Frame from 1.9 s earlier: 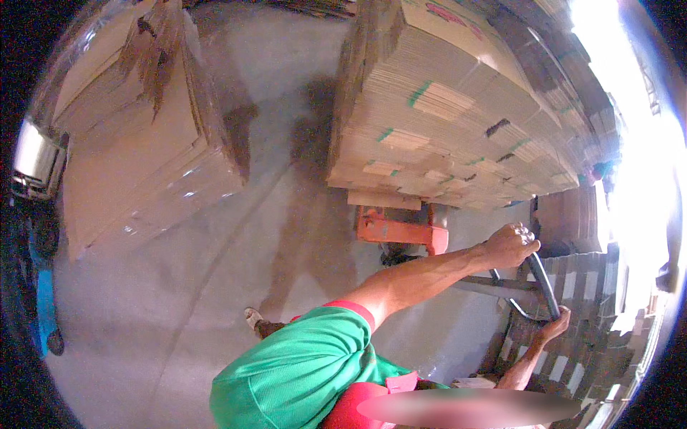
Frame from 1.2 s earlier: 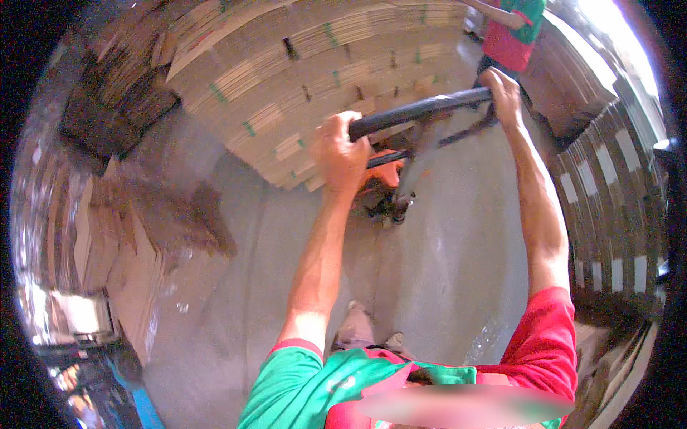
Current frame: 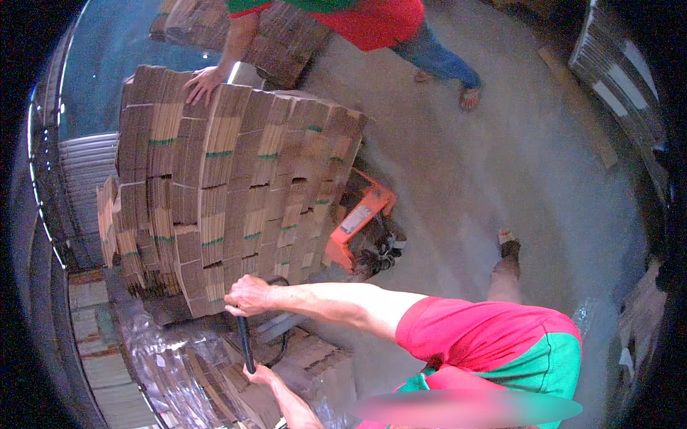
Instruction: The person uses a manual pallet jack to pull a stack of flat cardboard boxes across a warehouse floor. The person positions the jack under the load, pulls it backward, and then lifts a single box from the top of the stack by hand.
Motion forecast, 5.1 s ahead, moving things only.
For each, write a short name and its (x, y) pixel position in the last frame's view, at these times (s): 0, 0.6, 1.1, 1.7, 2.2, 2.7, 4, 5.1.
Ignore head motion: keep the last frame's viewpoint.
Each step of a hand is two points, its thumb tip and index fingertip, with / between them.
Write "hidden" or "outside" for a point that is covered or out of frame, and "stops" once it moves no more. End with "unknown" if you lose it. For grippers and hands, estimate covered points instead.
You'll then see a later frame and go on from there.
orange manual pallet jack: (360, 218) (334, 231) (305, 293) (293, 305) (286, 298) (269, 288) (285, 290) (264, 347)
tall stack of bundled flat cardboard boxes: (231, 188) (224, 199) (227, 259) (218, 263) (215, 255) (210, 250) (220, 267) (230, 331)
left hand: (249, 361)/(247, 362) (256, 360)/(254, 361) (255, 349)/(248, 351) (242, 321)/(234, 325) (231, 310)/(222, 313) (218, 309)/(215, 310) (218, 309)/(213, 307) (262, 346)/(258, 345)
right hand: (228, 309)/(240, 301) (217, 270)/(226, 265) (213, 245)/(220, 242) (205, 222)/(212, 218) (200, 219)/(209, 214) (207, 249)/(212, 244) (214, 276)/(212, 268) (272, 354)/(279, 350)

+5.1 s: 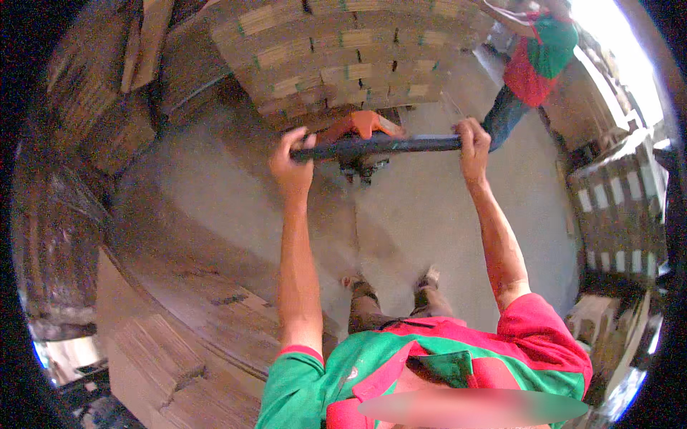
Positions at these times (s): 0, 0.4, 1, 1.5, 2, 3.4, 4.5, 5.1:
orange manual pallet jack: (362, 127) (458, 145) (422, 116) (438, 112) (445, 92) (175, 79) (196, 61) (196, 49)
tall stack of bundled flat cardboard boxes: (343, 54) (397, 52) (366, 2) outside outside (195, 33) (198, 33) (212, 26)
left hand: (312, 137)/(303, 132) (369, 252)/(360, 246) (374, 253)/(362, 252) (409, 260)/(397, 263) (418, 261)/(408, 257) (145, 65)/(142, 54) (156, 28)/(148, 20) (147, 18)/(145, 9)
right hand: (462, 124)/(456, 130) (457, 208)/(458, 205) (420, 193)/(426, 182) (450, 190)/(453, 177) (477, 178)/(470, 161) (227, 16)/(232, 16) outside outside

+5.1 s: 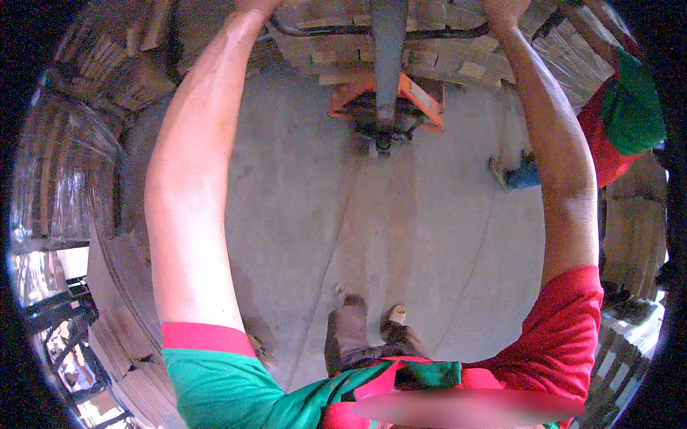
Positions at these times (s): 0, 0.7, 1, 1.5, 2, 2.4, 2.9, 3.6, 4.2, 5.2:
orange manual pallet jack: (386, 99) (355, 83) (363, 67) (355, 67) (329, 60) (333, 46) (326, 61) (357, 116) (342, 83) (218, 21)
tall stack of bundled flat cardboard boxes: (392, 32) (373, 24) (358, 7) outside outside outside stops
left hand: outside outside outside outside outside outside (272, 34)/(274, 22) (283, 227)/(285, 217) (278, 245)/(279, 235) (232, 271)/(214, 201)
right hand: outside outside outside outside outside outside (444, 15)/(445, 23) (336, 244)/(366, 241) (341, 257)/(371, 246) (576, 203)/(581, 133)

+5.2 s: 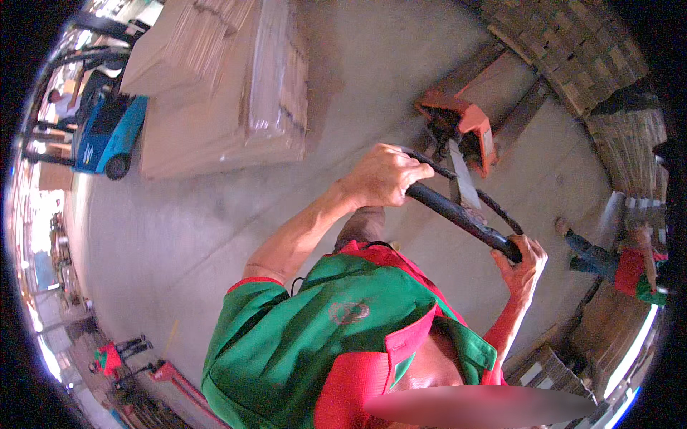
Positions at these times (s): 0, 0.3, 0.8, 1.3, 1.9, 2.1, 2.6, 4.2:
orange manual pallet jack: (464, 120) (486, 132) (483, 116) (475, 112) (481, 113) (484, 124) (454, 115) (523, 120)
left hand: (412, 189)/(427, 174) (461, 226)/(466, 219) (464, 215)/(474, 203) (452, 224)/(459, 212) (427, 211)/(445, 193) (427, 185)/(444, 168) (451, 95)/(452, 75) (581, 109)/(587, 103)
right hand: (491, 252)/(510, 241) (531, 272)/(547, 260) (543, 257)/(555, 245) (545, 230)/(549, 219) (529, 220)/(534, 209) (533, 214)/(539, 202) (533, 182)/(545, 184) (613, 195)/(608, 197)

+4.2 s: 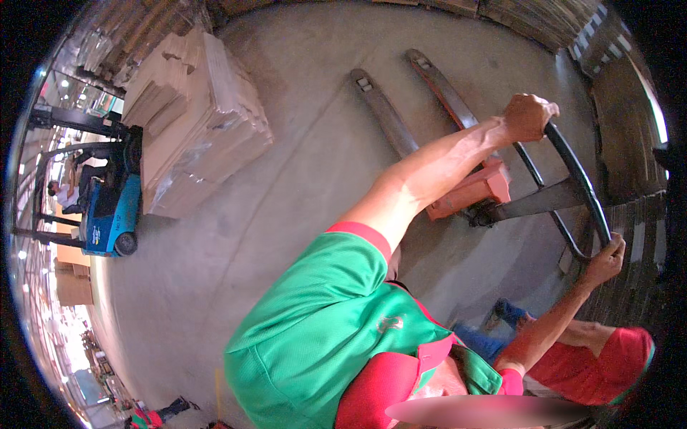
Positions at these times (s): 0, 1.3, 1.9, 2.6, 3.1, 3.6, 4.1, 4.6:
orange manual pallet jack: (469, 188) (492, 73) (504, 61) (534, 53) (547, 61) (589, 104) (618, 126) (625, 102)
left hand: (547, 130)/(552, 114) (562, 70)/(558, 60) (547, 68)/(544, 51) (521, 43)/(522, 32) (523, 52)/(524, 39) (575, 103)/(578, 92) (609, 136)/(611, 122) (619, 114)/(623, 111)
right hand: (617, 234)/(612, 233) (593, 62)/(587, 61) (559, 30)/(553, 32) (547, 13)/(544, 21) (548, 18)/(549, 26) (582, 50)/(577, 55) (616, 77)/(613, 80) (619, 67)/(616, 70)

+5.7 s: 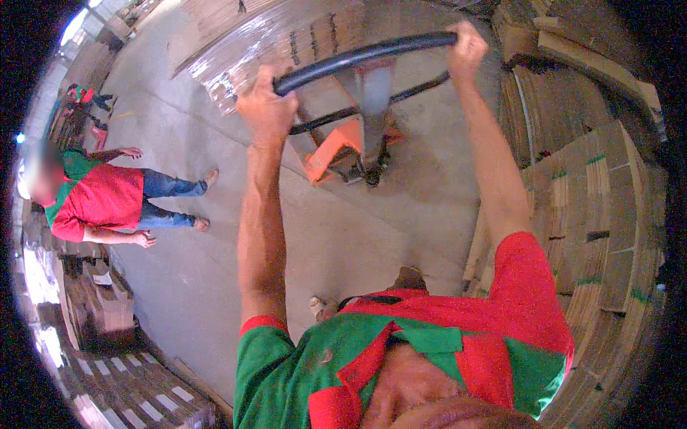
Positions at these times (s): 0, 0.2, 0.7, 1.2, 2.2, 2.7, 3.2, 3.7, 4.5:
orange manual pallet jack: (350, 139) (357, 116) (366, 96) (370, 81) (371, 118) (352, 91) (341, 82) (331, 62) (323, 50)
left hand: (287, 86)/(283, 65) (282, 66)/(276, 47) (259, 52)/(256, 36) (262, 35)/(258, 24) (285, 80)/(283, 66) (283, 72)/(279, 61) (280, 62)/(278, 53) (271, 50)/(268, 39) (275, 43)/(270, 37)
right hand: (460, 28)/(450, 29) (428, 1)/(420, 8) outside outside (410, 28)/(406, 35) (406, 29)/(403, 31) (381, 14)/(379, 19) (363, 2)/(361, 9) (364, 0)/(359, 8)

